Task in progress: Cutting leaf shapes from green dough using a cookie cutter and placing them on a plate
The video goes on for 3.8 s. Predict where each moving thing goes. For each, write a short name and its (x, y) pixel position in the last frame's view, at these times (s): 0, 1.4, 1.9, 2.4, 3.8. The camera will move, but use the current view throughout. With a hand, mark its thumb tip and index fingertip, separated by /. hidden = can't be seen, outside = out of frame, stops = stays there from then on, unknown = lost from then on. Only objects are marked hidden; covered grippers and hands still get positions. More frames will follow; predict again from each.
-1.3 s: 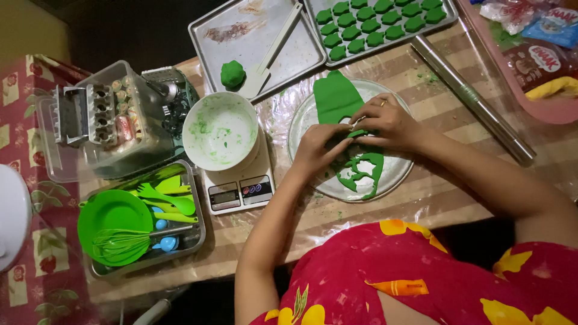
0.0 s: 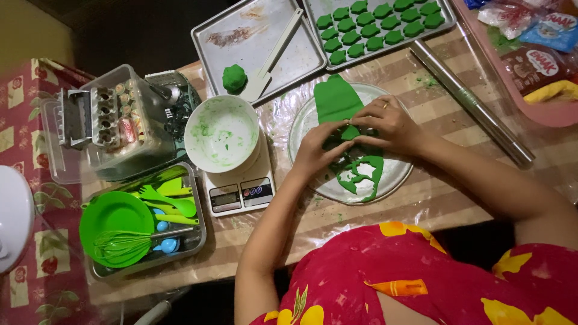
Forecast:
left hand: (353, 143)/(348, 120) (351, 145)/(352, 134) (352, 147)/(349, 125) stops

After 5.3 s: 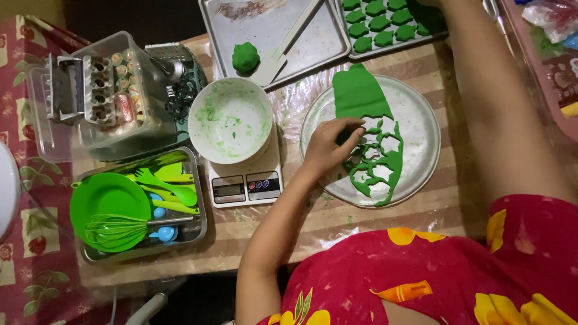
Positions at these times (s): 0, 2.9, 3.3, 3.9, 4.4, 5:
small leaf-shaped cookie cutter: (356, 125) (348, 122) (341, 113) (337, 113) (338, 113) (343, 115)
left hand: (362, 131)/(365, 120) (355, 124)/(358, 114) (333, 124)/(346, 105) (326, 122)/(340, 107) (329, 118)/(340, 108) (332, 113)/(339, 111)

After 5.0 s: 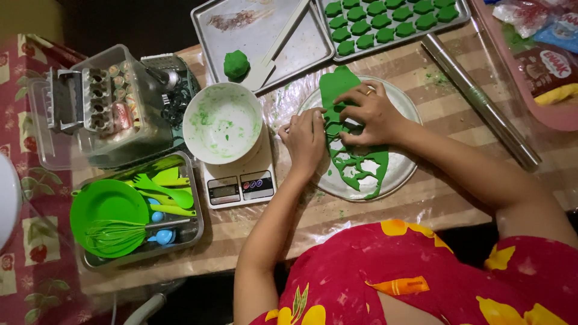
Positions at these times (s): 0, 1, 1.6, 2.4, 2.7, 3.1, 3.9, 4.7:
left hand: (318, 114)/(326, 113) (323, 115)/(326, 114) (324, 115)/(327, 112) (330, 124)/(333, 114) (324, 122)/(329, 112) stops
right hand: (336, 132)/(343, 121) (331, 133)/(350, 122) (339, 119)/(347, 120) (341, 125)/(348, 123) (342, 123)/(349, 121) (340, 122)/(343, 118) (341, 120)/(343, 117) (333, 129)/(330, 113)

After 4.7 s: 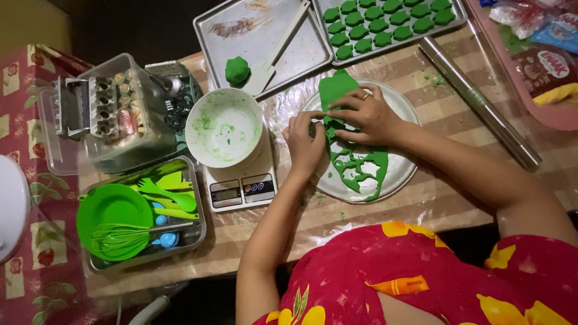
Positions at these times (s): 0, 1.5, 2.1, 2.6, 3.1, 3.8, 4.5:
left hand: (320, 126)/(325, 118) (321, 125)/(325, 118) (321, 125)/(325, 118) (331, 132)/(330, 123) (332, 137)/(330, 123) (332, 138)/(332, 125) (331, 137)/(330, 129)
right hand: (332, 131)/(329, 115) (330, 135)/(336, 123) stops

